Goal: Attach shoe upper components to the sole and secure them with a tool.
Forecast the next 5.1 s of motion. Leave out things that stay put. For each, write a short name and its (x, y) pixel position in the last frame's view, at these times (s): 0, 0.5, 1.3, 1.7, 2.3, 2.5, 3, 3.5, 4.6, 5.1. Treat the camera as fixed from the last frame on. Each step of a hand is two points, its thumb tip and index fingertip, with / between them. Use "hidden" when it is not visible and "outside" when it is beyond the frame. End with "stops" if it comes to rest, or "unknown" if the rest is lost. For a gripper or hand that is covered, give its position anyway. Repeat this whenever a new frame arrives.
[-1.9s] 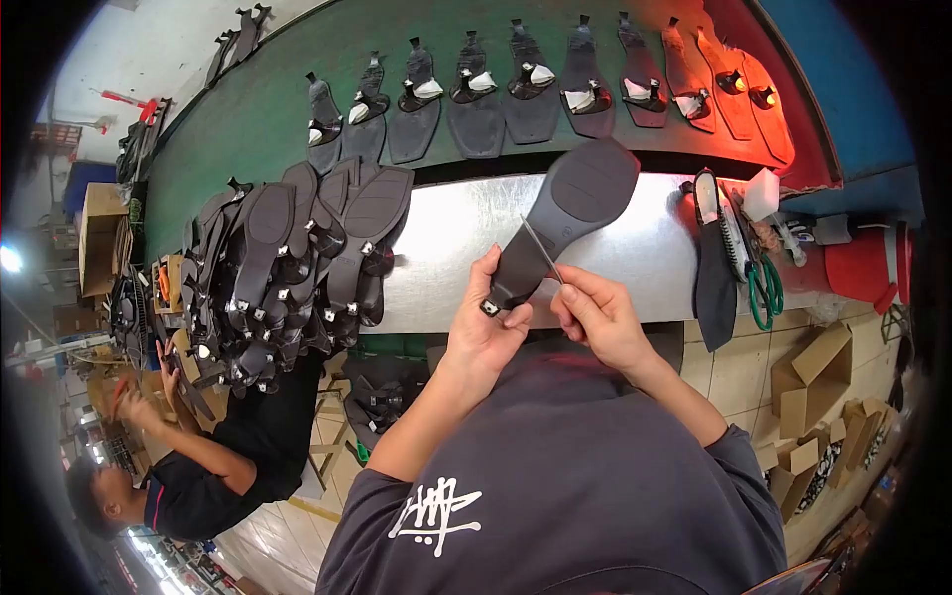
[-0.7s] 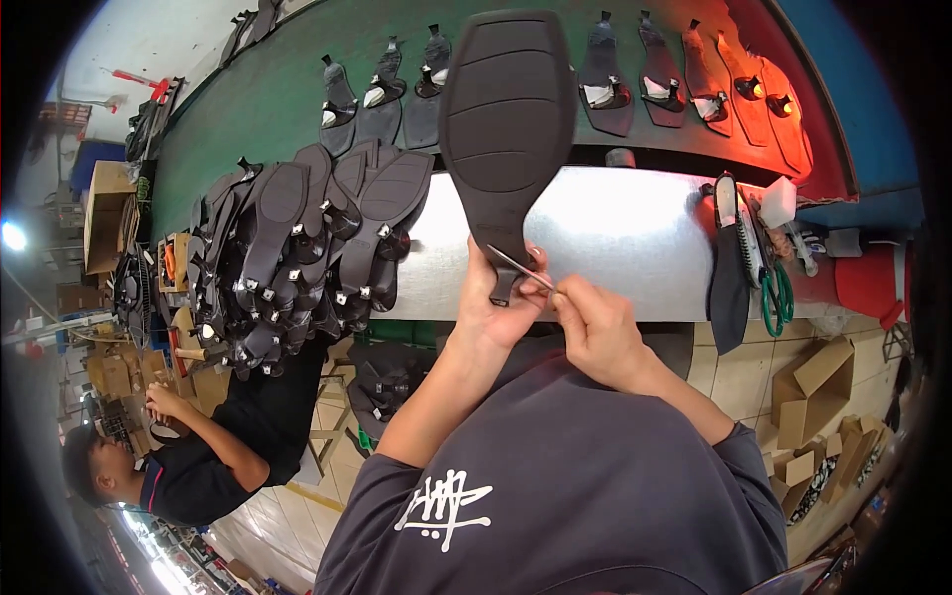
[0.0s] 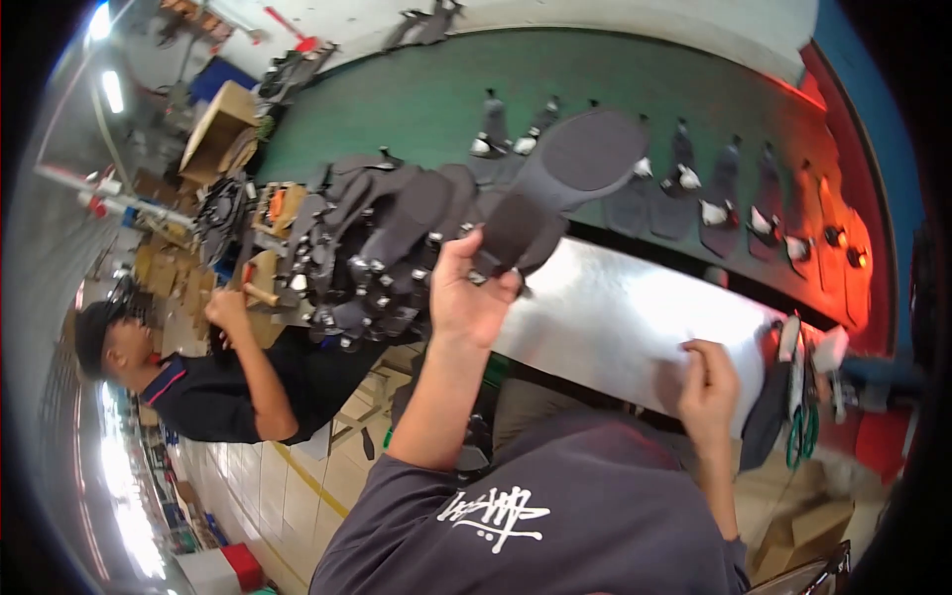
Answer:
thin metal tool with wooden handle: (695, 342) (739, 324) (754, 336) stops
bunch of three black soles with loose heels: (528, 141) (528, 141) (528, 141) (527, 150) (540, 144) (543, 106) (706, 243) (726, 355) (727, 366) (717, 362)
glossy black heel with white tag: (632, 159) (632, 159) (632, 159) (632, 159) (632, 159) (632, 159) (632, 159) (632, 159) (617, 166) (597, 155)
left hand: (469, 231)/(485, 222) (291, 247)/(288, 248) (492, 150)/(457, 125) (492, 128)/(471, 116) (534, 125)/(526, 113) (530, 93)/(522, 72) (700, 222)/(676, 188) (694, 371)/(692, 304) (623, 168)/(610, 156) (608, 160)/(602, 143)
right hand: (695, 360)/(692, 344) (743, 355)/(748, 325) (573, 181)/(586, 143) (567, 164)/(583, 121) (547, 143)/(575, 111) (548, 115)/(578, 74) (732, 276)/(758, 212) (749, 377)/(777, 343) (773, 412)/(797, 393) (735, 378)/(763, 362)

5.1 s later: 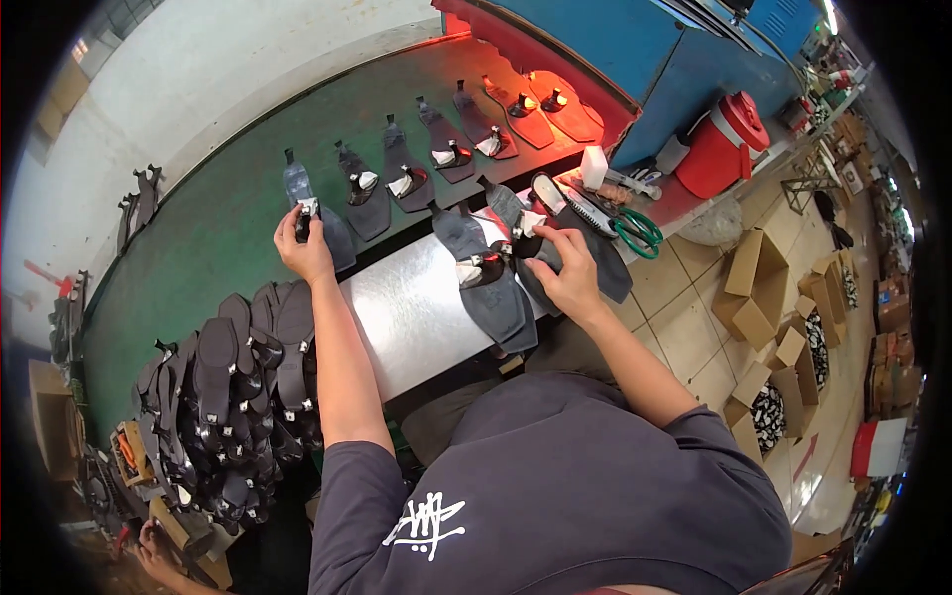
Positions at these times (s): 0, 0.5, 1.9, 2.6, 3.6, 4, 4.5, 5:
bunch of three black soles with loose heels: (506, 268) (486, 284) (474, 247) stops
black square-toed sole: (318, 217) (347, 220) (498, 287) (513, 287) (519, 297) (524, 301) (514, 297) (513, 301)
glossy black heel with white tag: (305, 220) (323, 217) (454, 292) (461, 289) (470, 294) (474, 298) (460, 294) (459, 297)
left hand: (316, 217)/(303, 208) (326, 224)/(313, 215) (446, 306)/(440, 277) (453, 322)/(444, 281) (449, 320)/(457, 280) (462, 324)/(462, 286) (452, 313)/(455, 280) (448, 313)/(449, 283)
right hand: (534, 264)/(542, 232) (522, 283)/(517, 251) (514, 308)/(492, 266) (513, 300)/(485, 264) (502, 303)/(484, 282) (498, 306)/(491, 300) (502, 325)/(484, 303) (492, 327)/(488, 309)

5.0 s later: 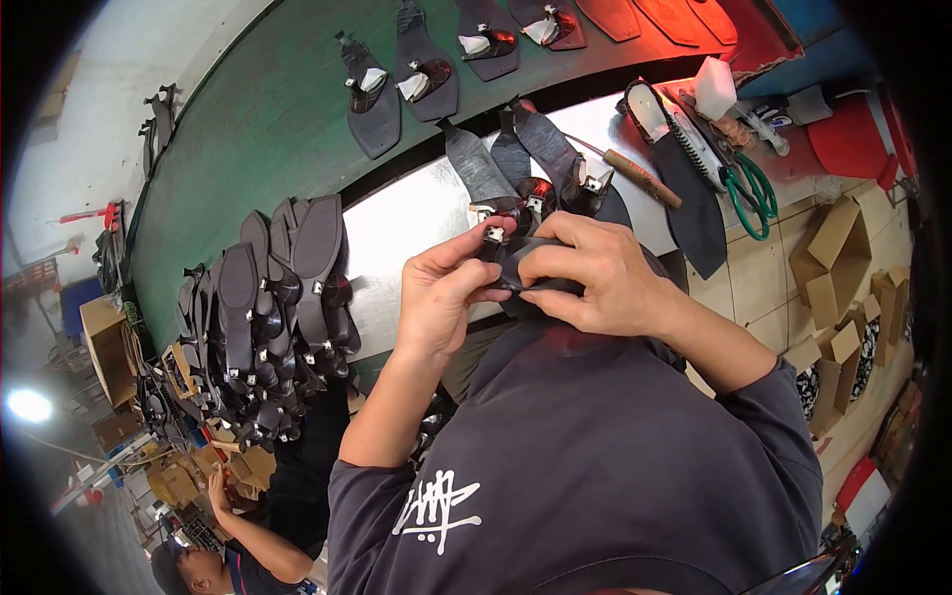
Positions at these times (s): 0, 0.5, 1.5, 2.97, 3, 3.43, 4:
thin metal tool with wooden handle: (626, 170) (626, 170) (626, 170) (630, 97) (629, 95) (505, 267) (497, 302)
black square-toed sole: (573, 271) (574, 274) (583, 279) (443, 152) (442, 149) (494, 138) (515, 178)
glossy black heel with white tag: (501, 254) (489, 273) (502, 290) (423, 254) (425, 258) (453, 265) (435, 277)
left hand: (488, 264)/(495, 221) (469, 281)/(486, 225) (512, 282)/(517, 265) (394, 232)/(410, 212) (393, 232)/(411, 213) (422, 215)/(447, 213) (357, 242)/(423, 241)
right hand: (540, 297)/(537, 278) (546, 279)/(540, 259) (542, 283)/(560, 277) (638, 138)/(621, 106) (646, 132)/(629, 99) (526, 271)/(489, 211) (505, 312)/(480, 237)

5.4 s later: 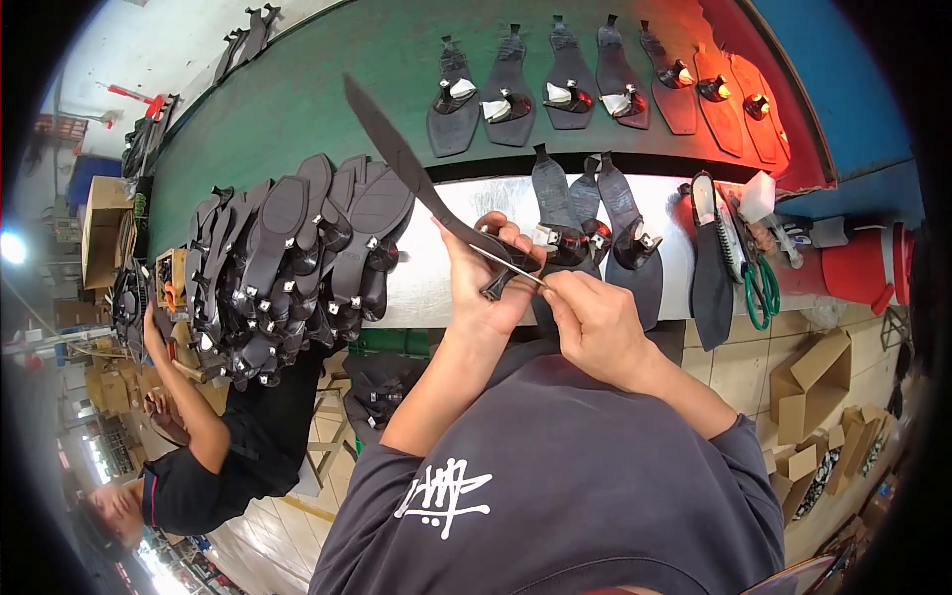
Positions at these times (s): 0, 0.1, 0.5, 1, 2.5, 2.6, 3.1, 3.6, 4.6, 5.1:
thin metal tool with wooden handle: (538, 283) (538, 283) (514, 348) (552, 265) (574, 256) (578, 259) (633, 194) (673, 183) (675, 228) (670, 227)
black square-toed sole: (416, 178) (439, 175) (476, 174) (489, 202) (520, 224) (522, 220) (353, 164) hidden hidden hidden
glossy black heel with white tag: (503, 268) (507, 264) (510, 269) (531, 249) (539, 291) (540, 287) (401, 261) hidden hidden hidden
black square-toed sole: (452, 104) (452, 104) (452, 104) (452, 104) (452, 104) (452, 104) (452, 104) (452, 104) (452, 104) (390, 59)
glossy black heel with white tag: (454, 95) (454, 95) (454, 95) (454, 95) (454, 95) (454, 95) (454, 95) (454, 95) (386, 78) (389, 81)
left hand: (434, 217)/(490, 225) (422, 213)/(498, 223) (437, 200)/(502, 231) (500, 222)/(512, 187) (512, 271)/(542, 235) (512, 272)/(542, 236) (381, 258)/(386, 207) (222, 241)/(201, 228) (397, 84)/(385, 75) (399, 87)/(389, 71)
right hand: (552, 295)/(558, 291) (552, 296)/(557, 293) (534, 359)/(535, 354) (563, 271)/(551, 206) (548, 287)/(541, 234) (547, 282)/(541, 243) (632, 226)/(624, 169) (685, 202)/(673, 178) (694, 216)/(688, 197) (671, 242)/(664, 224)

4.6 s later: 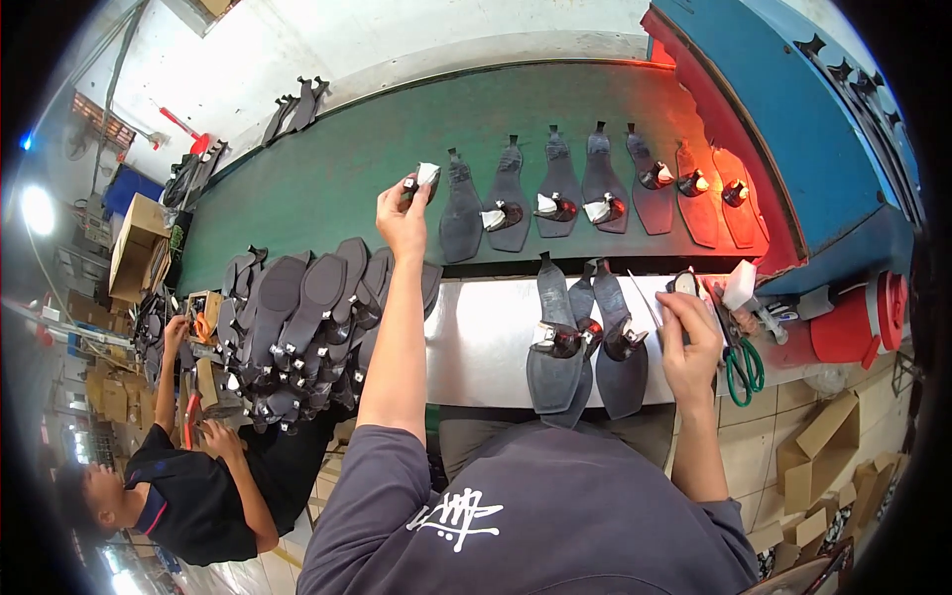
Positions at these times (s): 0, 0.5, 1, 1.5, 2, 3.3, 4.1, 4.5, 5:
black square-toed sole: (460, 211) (423, 169) (618, 321) (568, 371) (569, 375) (581, 384) (592, 382) (592, 385) (585, 389)
glossy black heel with white tag: (418, 183) (420, 187) (530, 361) (517, 359) (518, 361) (533, 365) stops
left hand: (427, 189)/(417, 179) (429, 193)/(421, 178) (523, 375)/(525, 348) (502, 358)/(511, 325) (508, 366)/(515, 330) (516, 382)/(520, 343) (521, 380)/(536, 347) (520, 372)/(538, 336) (525, 374)/(539, 339)
right hand: (671, 313)/(665, 297) (647, 338)/(640, 323) (614, 353)/(615, 332) (571, 394)/(568, 344) (571, 398)/(564, 354) (577, 398)/(563, 355) (573, 391)/(566, 352) (569, 387)/(563, 375) (565, 409)/(558, 386)

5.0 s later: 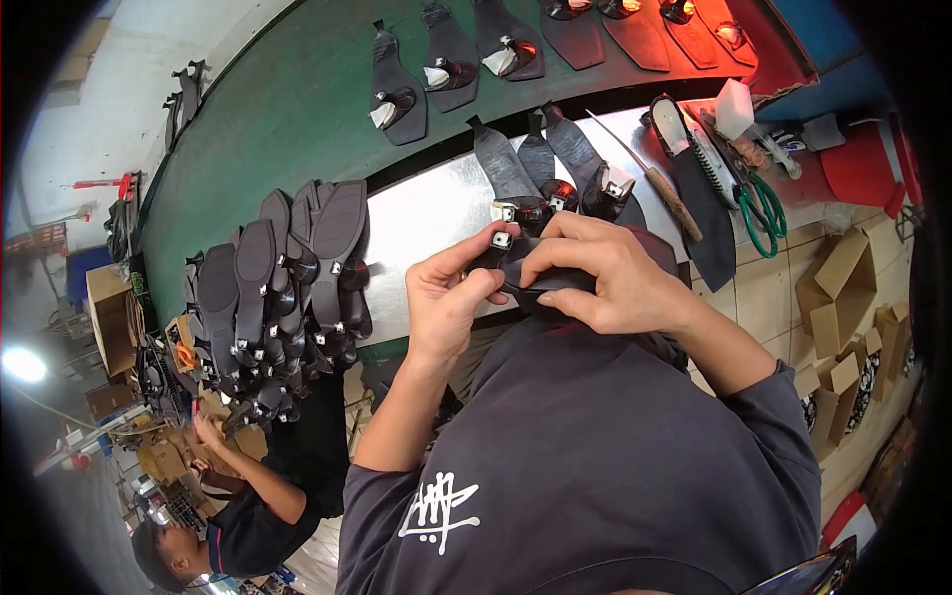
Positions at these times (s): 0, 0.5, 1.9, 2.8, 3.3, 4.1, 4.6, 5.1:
thin metal tool with wooden handle: (652, 178) (652, 178) (652, 178) (518, 289) (523, 259) (532, 267) (498, 317) (498, 280)
black square-toed sole: (573, 272) (578, 267) (587, 295) (490, 147) (513, 162) (535, 175) (532, 181) (378, 184)
glossy black heel with white tag: (504, 257) (509, 253) (498, 296) (469, 273) (475, 274) (454, 272) (445, 268) (464, 266)
left hand: (493, 272)/(496, 223) (498, 265)/(503, 223) (515, 291)/(514, 292) (436, 226)/(464, 220) (448, 221)/(474, 226) (365, 249)/(442, 233) (360, 233)/(425, 232) (394, 230)/(446, 240)
right hand: (555, 305)/(536, 279) (548, 302)/(547, 279) (552, 296)/(554, 280) (542, 291)/(507, 230) (539, 269)/(511, 234) (539, 269)/(511, 264) (523, 318)/(508, 307) (514, 291)/(518, 286)

